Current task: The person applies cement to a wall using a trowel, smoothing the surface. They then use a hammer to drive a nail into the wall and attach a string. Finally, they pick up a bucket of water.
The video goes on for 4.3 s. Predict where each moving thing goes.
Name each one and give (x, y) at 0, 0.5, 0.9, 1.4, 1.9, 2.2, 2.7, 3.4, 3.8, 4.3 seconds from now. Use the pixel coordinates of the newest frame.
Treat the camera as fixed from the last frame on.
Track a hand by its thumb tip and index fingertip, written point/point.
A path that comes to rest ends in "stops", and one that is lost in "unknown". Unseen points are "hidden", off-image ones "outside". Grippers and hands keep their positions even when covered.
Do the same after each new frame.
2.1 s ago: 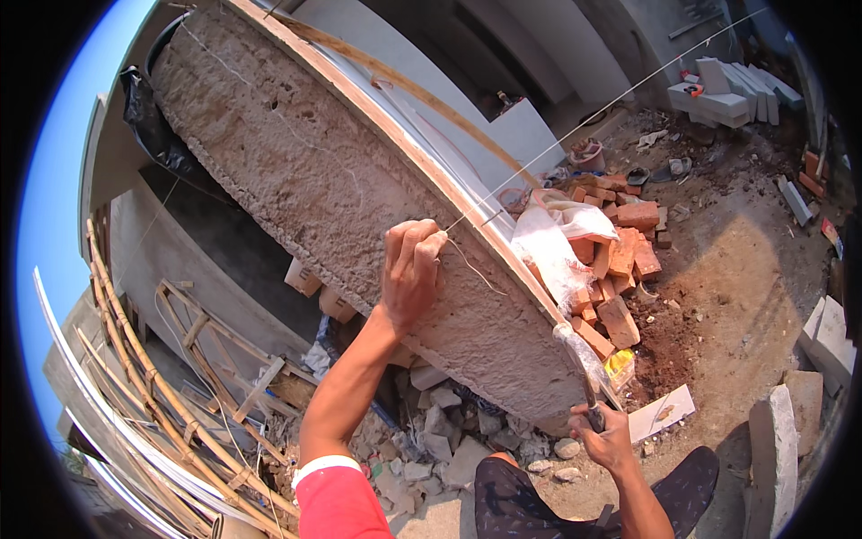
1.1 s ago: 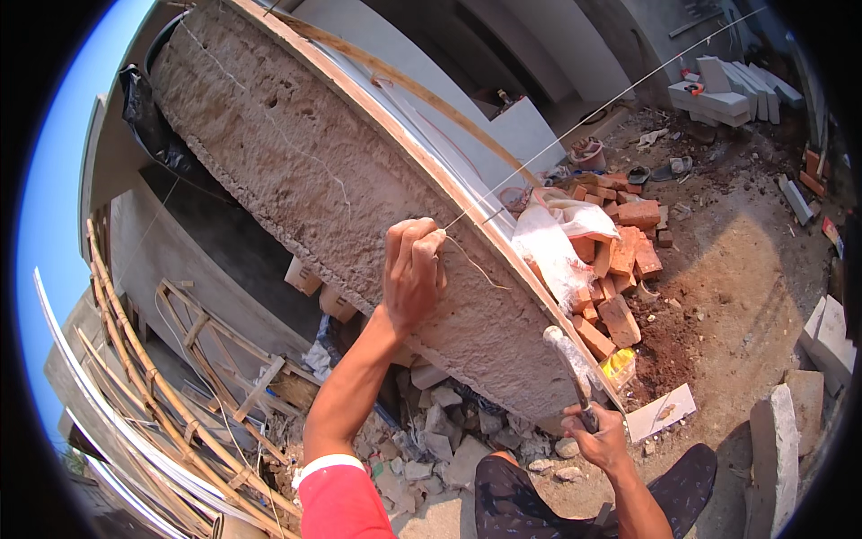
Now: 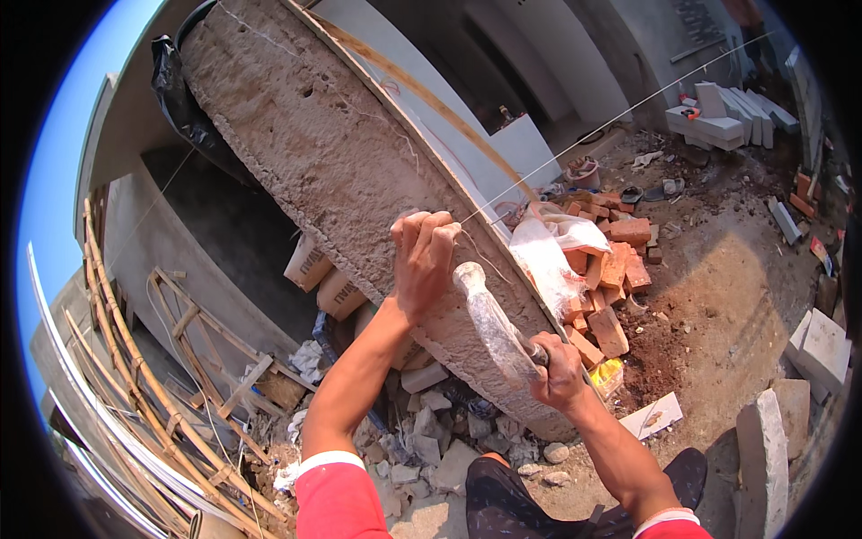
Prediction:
claw hammer with black grip: (516, 344) (514, 357) (509, 342) (497, 317) (492, 306) (492, 305) (488, 305) (485, 303) (487, 306) (486, 348)
right hand: (526, 360)/(529, 343) (520, 362)/(525, 348) (520, 348)/(523, 336) (516, 349)/(521, 339) (513, 345)/(520, 331) (512, 345)/(519, 331) (510, 342)/(517, 329) (508, 340)/(515, 330) (505, 344)/(515, 330) (504, 350)/(514, 336)

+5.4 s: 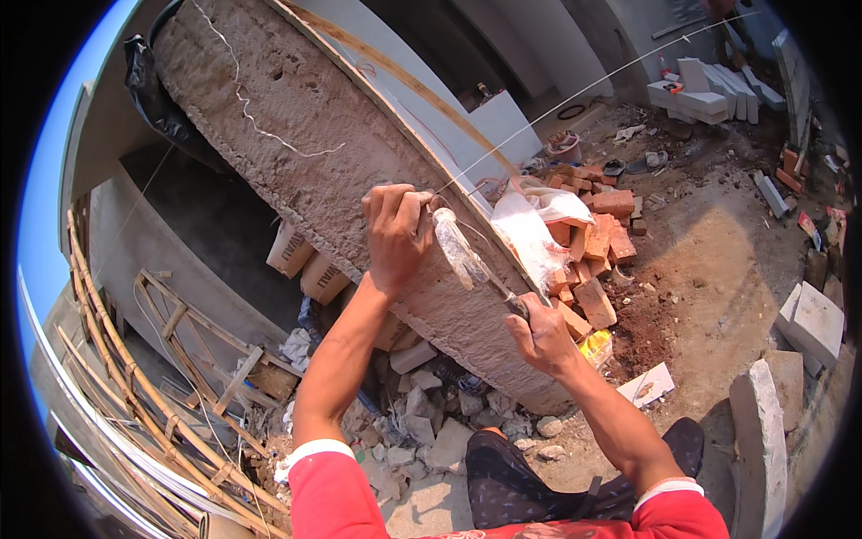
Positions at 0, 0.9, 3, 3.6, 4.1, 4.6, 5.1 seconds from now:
claw hammer with black grip: (489, 276) (601, 355) hidden hidden hidden hidden hidden
left hand: (437, 206)/(429, 196) (504, 145)/(503, 127) unknown
right hand: (506, 318)/(514, 304) (595, 395)/(601, 373) unknown

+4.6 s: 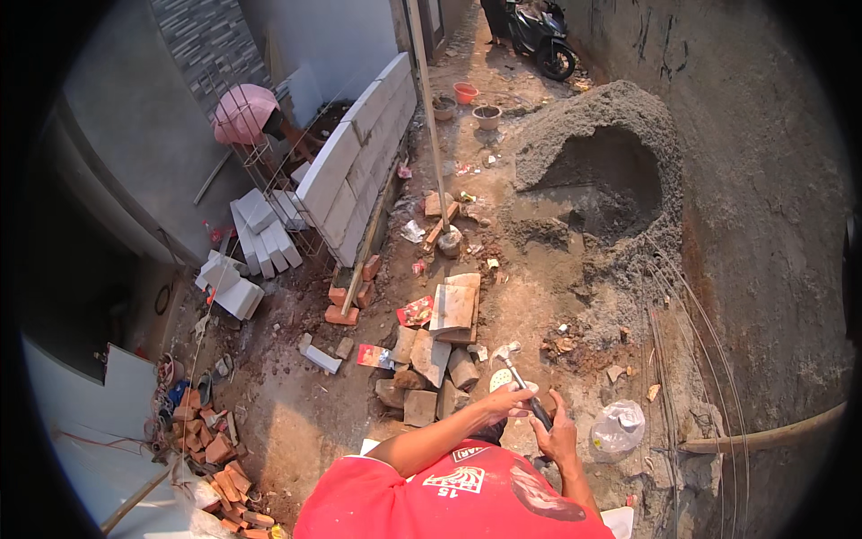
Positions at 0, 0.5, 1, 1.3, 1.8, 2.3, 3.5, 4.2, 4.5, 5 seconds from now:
claw hammer with black grip: (523, 384) (547, 178) (529, 98) (498, 92) (463, 77) (441, 83) (427, 84) hidden hidden hidden
orange plastic bucket: (465, 93) (465, 93) (465, 93) (465, 93) (465, 93) (465, 93) (463, 81) (417, 63) (404, 78) (393, 107)
left hand: (533, 387)/(532, 392) (555, 236)/(555, 243) (483, 159)/(480, 167) (452, 145)/(452, 152) (422, 121)/(421, 130) (446, 104)/(448, 113) (431, 80)/(429, 87) (418, 60)/(421, 72) (420, 79)/(420, 86) (412, 89)/(409, 96)
right hand: (533, 420)/(556, 388) (559, 260)/(563, 252) (550, 159)/(557, 162) (516, 140)/(521, 144) (472, 110)/(475, 114) (450, 119)/(454, 122) (466, 75)/(467, 75) (414, 39)/(418, 43) (409, 49)/(411, 55) (407, 98)/(402, 107)

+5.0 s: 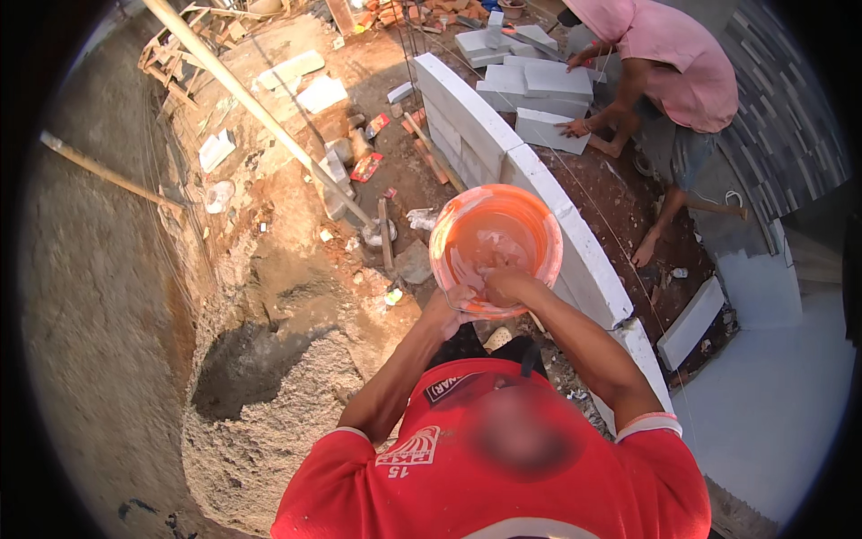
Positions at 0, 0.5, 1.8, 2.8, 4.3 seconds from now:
orange plastic bucket: (496, 251) (492, 232) (466, 179) (460, 174) (473, 201)
left hand: (472, 291)/(477, 285) (466, 262)/(469, 256) (442, 190)/(446, 194) (438, 187)/(443, 193) (443, 209)/(448, 211)
right hand: (487, 285)/(487, 269) (498, 233)/(500, 233) (481, 114)/(471, 116) (473, 98)/(468, 102) (528, 167)/(521, 169)

